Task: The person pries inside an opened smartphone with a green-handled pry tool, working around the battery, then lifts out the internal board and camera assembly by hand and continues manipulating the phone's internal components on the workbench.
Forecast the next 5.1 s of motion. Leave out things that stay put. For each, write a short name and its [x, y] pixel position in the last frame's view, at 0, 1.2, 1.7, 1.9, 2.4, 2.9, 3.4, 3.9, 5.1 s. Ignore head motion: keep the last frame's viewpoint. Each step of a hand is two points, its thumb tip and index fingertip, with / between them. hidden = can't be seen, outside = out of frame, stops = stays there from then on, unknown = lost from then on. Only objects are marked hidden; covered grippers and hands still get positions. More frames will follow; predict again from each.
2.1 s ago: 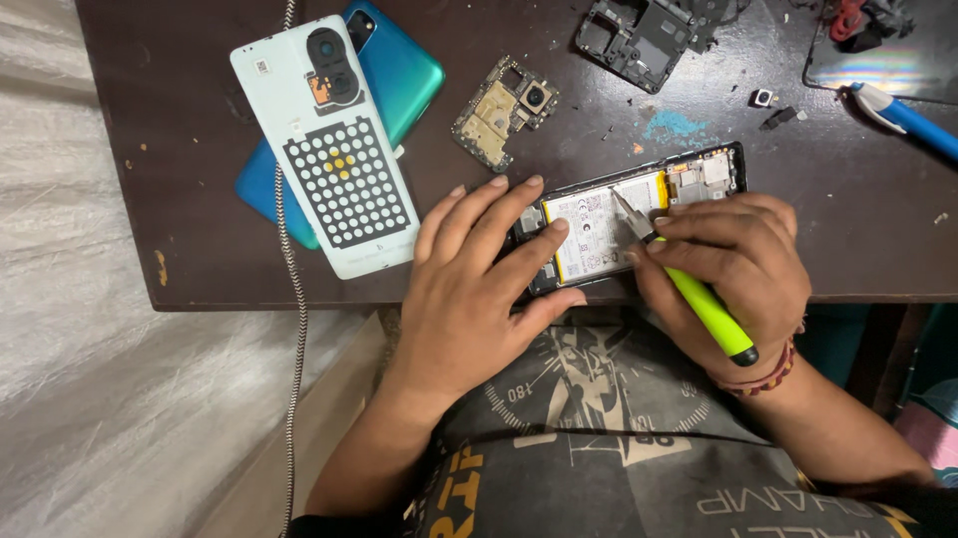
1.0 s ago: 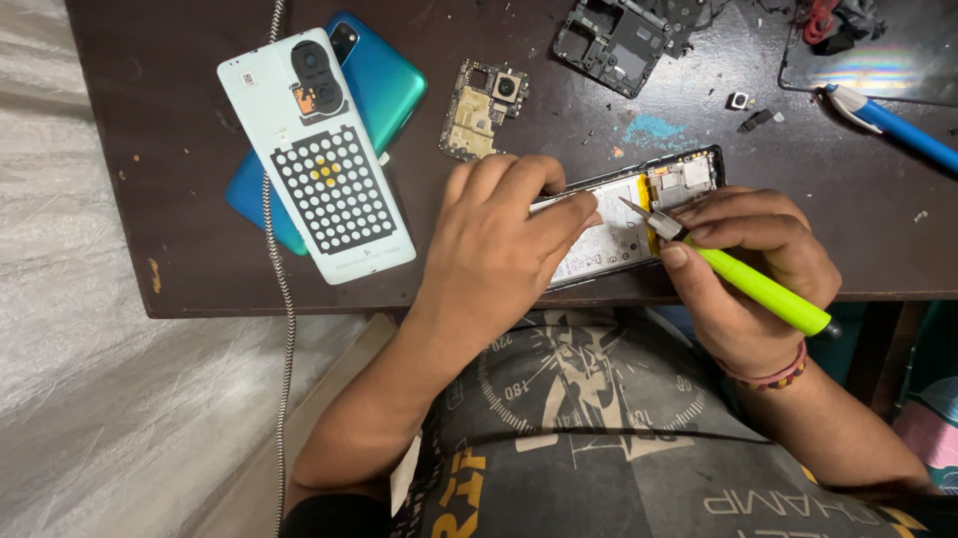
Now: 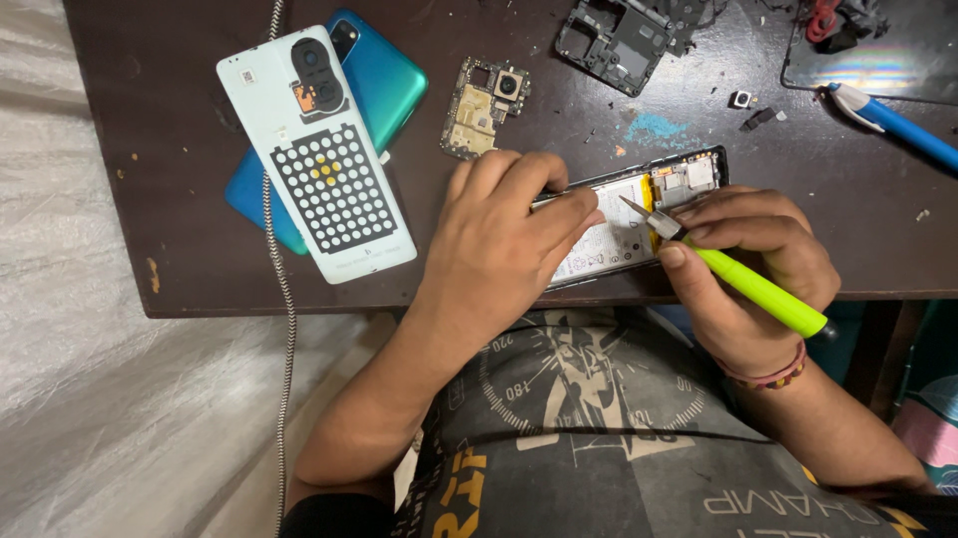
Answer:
green-handled pry tool: [737, 273] [705, 280] [691, 278] [701, 277] [776, 282] [954, 226] outside [838, 105] [860, 56]
gold-shielded phone motherboard with camera: [484, 109] [484, 109] [484, 109] [484, 109] [484, 109] [484, 109] [484, 109] [484, 109] [582, 180]
left hand: [599, 227]/[596, 202] [562, 209]/[555, 196] [516, 233]/[523, 217] [499, 226]/[516, 199] [516, 234]/[528, 198] [576, 295]/[556, 211] [579, 299]/[564, 212] [539, 209]/[518, 163] [577, 231]/[571, 136]
right hand: [669, 239]/[704, 237] [645, 240]/[676, 235] [632, 242]/[663, 234] [643, 245]/[679, 234] [705, 254]/[766, 252] outside/[934, 218] [929, 206]/[912, 190] [774, 163]/[829, 137] [737, 129]/[766, 129]

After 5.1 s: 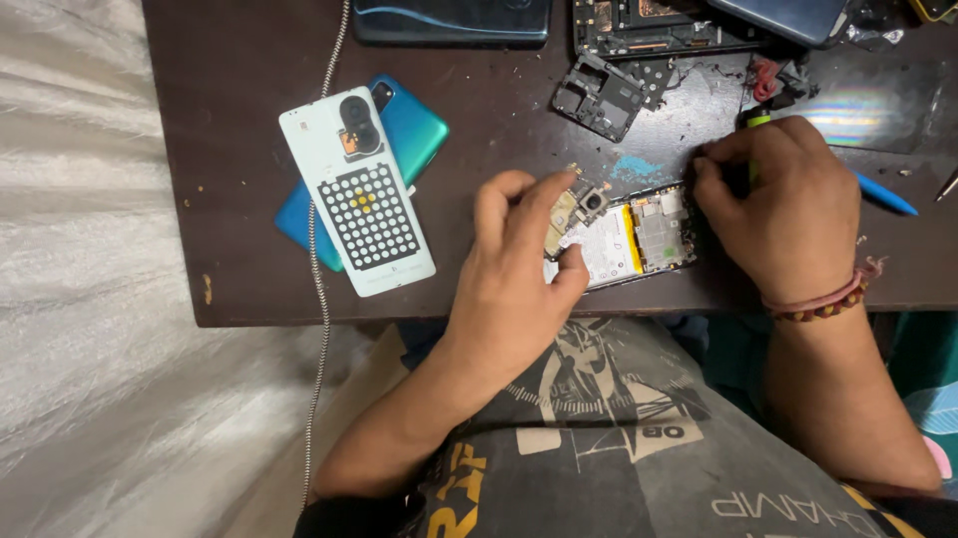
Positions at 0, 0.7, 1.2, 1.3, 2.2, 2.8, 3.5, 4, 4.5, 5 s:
gold-shielded phone motherboard with camera: [573, 209] [593, 231] [611, 240] [610, 246] [596, 239] [608, 237] [606, 241] [602, 233] [598, 225] [607, 220]
small square camera module: hidden [698, 141] [690, 143] [688, 144] [684, 214] [681, 191] [630, 194] [641, 186] [644, 199] [646, 208]
left hand: [571, 253]/[564, 174] [587, 258]/[584, 192] [557, 225]/[590, 229] [556, 229]/[586, 238] [545, 222]/[569, 232] [567, 234]/[580, 240] [571, 227]/[582, 240] [564, 221]/[575, 235] [559, 225]/[570, 231] [601, 267]/[588, 203]
right hand: [703, 168]/[727, 167] [703, 160]/[718, 143] [694, 153]/[710, 137] [702, 152]/[714, 140] [700, 219]/[701, 209] [694, 196]/[687, 193] [642, 200]/[634, 198] [660, 189]/[648, 179] [653, 209]/[639, 190] [659, 219]/[638, 197]

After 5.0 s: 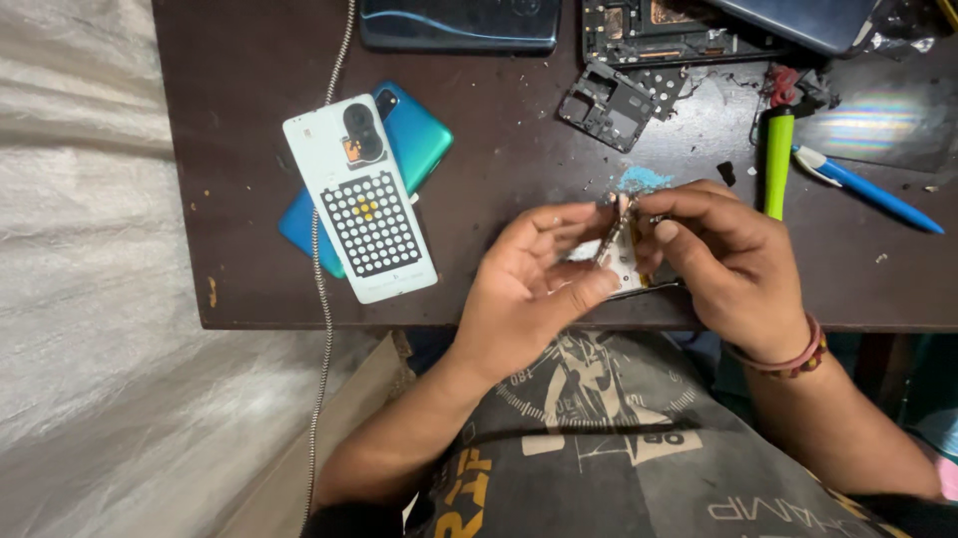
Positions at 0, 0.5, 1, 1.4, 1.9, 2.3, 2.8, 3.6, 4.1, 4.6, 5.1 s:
gold-shielded phone motherboard with camera: [614, 232] [610, 225] [605, 224] [609, 220] [606, 212] [604, 210] [601, 214] [602, 217] [594, 220] [598, 224] [601, 238]
small square camera module: [654, 220] [644, 213] [672, 228] [672, 227] [645, 229] [624, 231] [616, 229] [620, 234] [733, 159] [726, 172] [720, 184]
left hand: [606, 280]/[594, 213] [620, 284]/[624, 210] [608, 280]/[618, 223] [601, 279]/[609, 227] [598, 271]/[602, 219] [597, 268]/[591, 210] [610, 279]/[603, 230] [614, 290]/[610, 253] [607, 278]/[581, 217] [604, 283]/[576, 210] [599, 298]/[564, 222]
right hand: [668, 230]/[647, 208] [663, 225]/[644, 209] [641, 249]/[638, 216] [621, 261]/[638, 198] [621, 253]/[644, 198] [627, 248]/[637, 217] [625, 250]/[636, 230] [627, 249]/[632, 231] [714, 164]/[718, 121] [761, 140]/[773, 124] [781, 170]/[734, 170]

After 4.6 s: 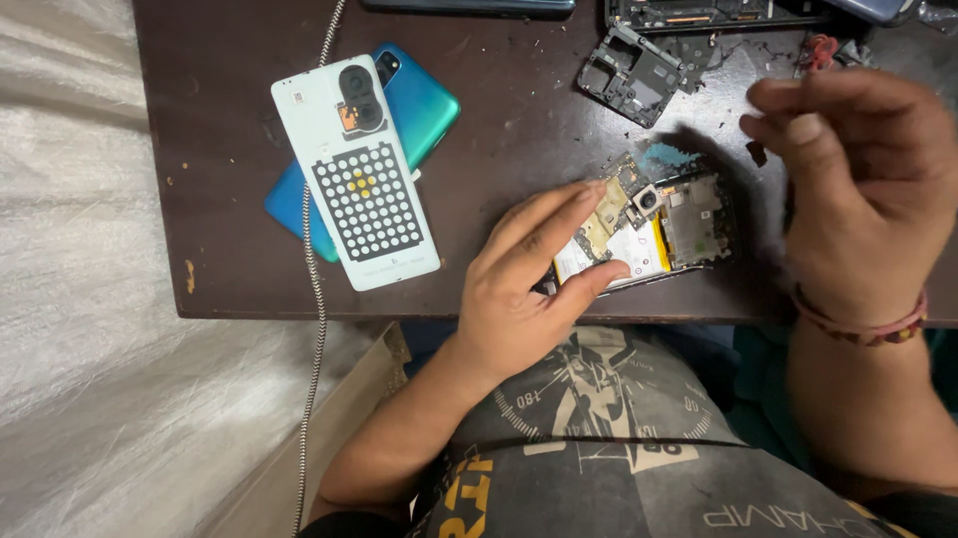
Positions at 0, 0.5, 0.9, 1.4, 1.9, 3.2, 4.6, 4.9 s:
gold-shielded phone motherboard with camera: [617, 206] [620, 221] [618, 224] [628, 239] [617, 239] [638, 219] [647, 225] [645, 228]
small square camera module: [756, 151] [748, 165] [742, 176] [721, 191] [697, 216] [638, 260] [652, 267] [646, 268]
left hand: [620, 272]/[594, 189] [615, 288]/[581, 202] [602, 285]/[574, 193] [600, 291]/[590, 199] [583, 270]/[584, 175] [610, 238]/[618, 171] [634, 293]/[612, 168] [631, 292]/[613, 175]
right hand: [798, 114]/[813, 97] [815, 150]/[763, 151] [761, 185]/[729, 160] [746, 198]/[726, 187] [713, 220]/[706, 202] [656, 277]/[652, 257] [652, 280]/[671, 272] [646, 283]/[676, 278]

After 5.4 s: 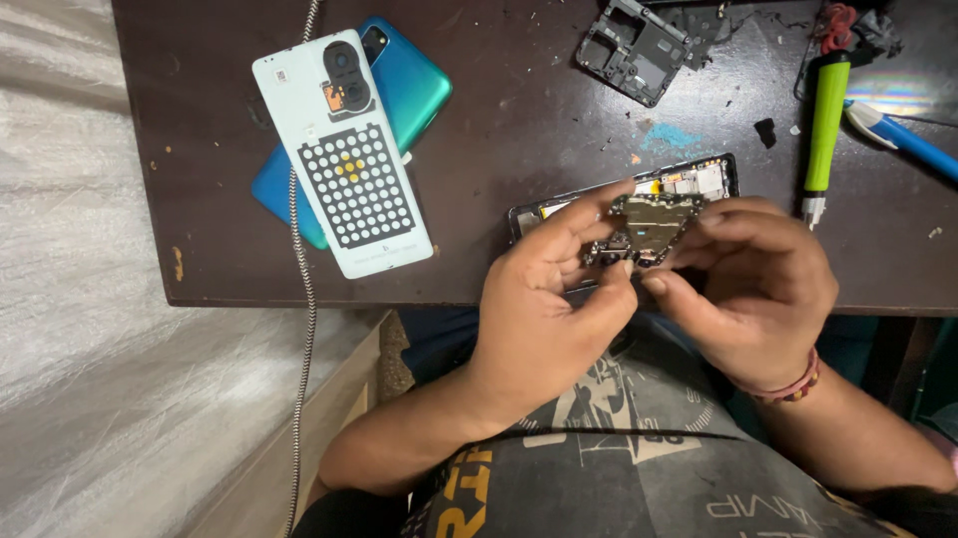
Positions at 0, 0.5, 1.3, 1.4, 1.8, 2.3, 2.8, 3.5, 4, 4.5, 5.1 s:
opened smartphone with exposed battery: [651, 188] [651, 188] [651, 188] [651, 188] [651, 188] [651, 188] [651, 188] [623, 220] [634, 217] [635, 225] [635, 225]
gold-shielded phone motherboard with camera: [650, 229] [646, 241] [648, 242] [646, 238] [650, 237] [699, 278] [688, 278] [714, 227] [713, 191] [697, 191] [690, 190]
small square camera module: [647, 259] [643, 263] [645, 265] [646, 262] [654, 272] [671, 300] [646, 283] [686, 210] [686, 172] [676, 177] [671, 175]
left hand: [630, 273]/[630, 184] [633, 276]/[637, 225] [628, 277]/[640, 243] [632, 274]/[637, 231] [640, 291]/[638, 211] [645, 294]/[648, 202] [637, 277]/[642, 206] [644, 273]/[646, 188] [642, 273]/[636, 185] [635, 288]/[632, 195] [635, 287]/[633, 194]
right hand: [657, 282]/[714, 222] [663, 280]/[711, 233] [665, 280]/[707, 237] [666, 276]/[706, 234] [698, 252]/[719, 187] [725, 313]/[720, 229] [692, 332]/[720, 239] [718, 286]/[777, 227] [707, 253]/[771, 205] [704, 246]/[736, 204] [696, 246]/[732, 206]

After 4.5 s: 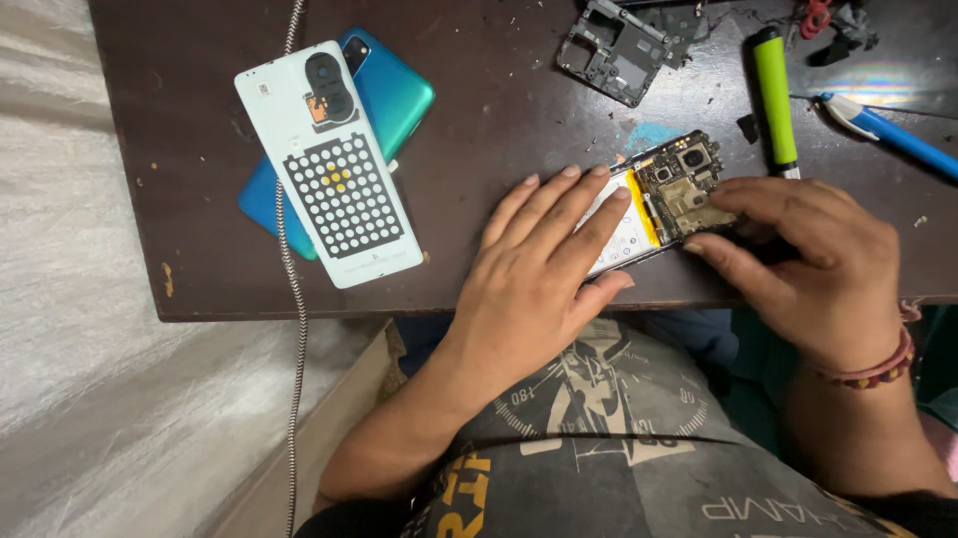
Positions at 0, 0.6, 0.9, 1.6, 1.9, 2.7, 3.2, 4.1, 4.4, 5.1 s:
right hand: [693, 242]/[723, 198] [686, 242]/[719, 200] [688, 235]/[712, 198] [712, 237]/[726, 201] [725, 222]/[735, 197] [727, 222]/[725, 200] [718, 239]/[720, 203] [710, 251]/[692, 159] [715, 249]/[695, 168] [695, 249]/[696, 158]

